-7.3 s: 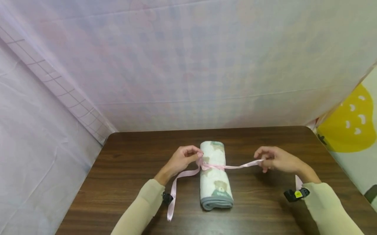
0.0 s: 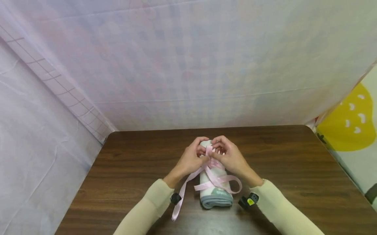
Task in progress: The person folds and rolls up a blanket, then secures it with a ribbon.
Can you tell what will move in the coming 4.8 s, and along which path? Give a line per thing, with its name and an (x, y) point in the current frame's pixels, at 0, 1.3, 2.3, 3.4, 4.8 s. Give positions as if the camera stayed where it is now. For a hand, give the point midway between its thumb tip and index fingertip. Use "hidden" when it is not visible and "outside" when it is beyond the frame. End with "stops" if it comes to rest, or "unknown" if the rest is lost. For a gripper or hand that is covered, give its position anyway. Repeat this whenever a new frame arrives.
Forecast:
left hand: (214, 148) (207, 149) (220, 162) (216, 158) (216, 155)
right hand: (217, 148) (236, 166) (236, 164) (221, 159) (219, 160)

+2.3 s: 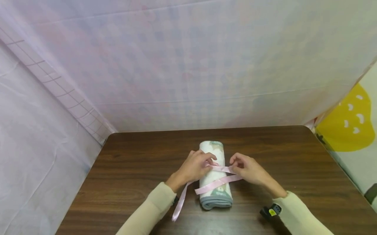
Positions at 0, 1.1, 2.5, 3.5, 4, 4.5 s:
pink satin ribbon: (215, 168) (212, 165) (213, 164) (212, 162) stops
left hand: (219, 163) (216, 158) (215, 156) (212, 161) (207, 150) (203, 148)
right hand: (235, 165) (220, 160) (219, 161) (222, 158) (223, 157) (227, 152)

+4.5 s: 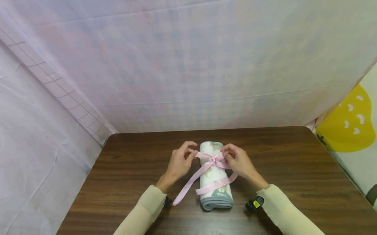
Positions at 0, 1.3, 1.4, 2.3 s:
left hand: (202, 148) (200, 146) (200, 146) (194, 147)
right hand: (227, 153) (228, 147) (229, 147) (241, 149)

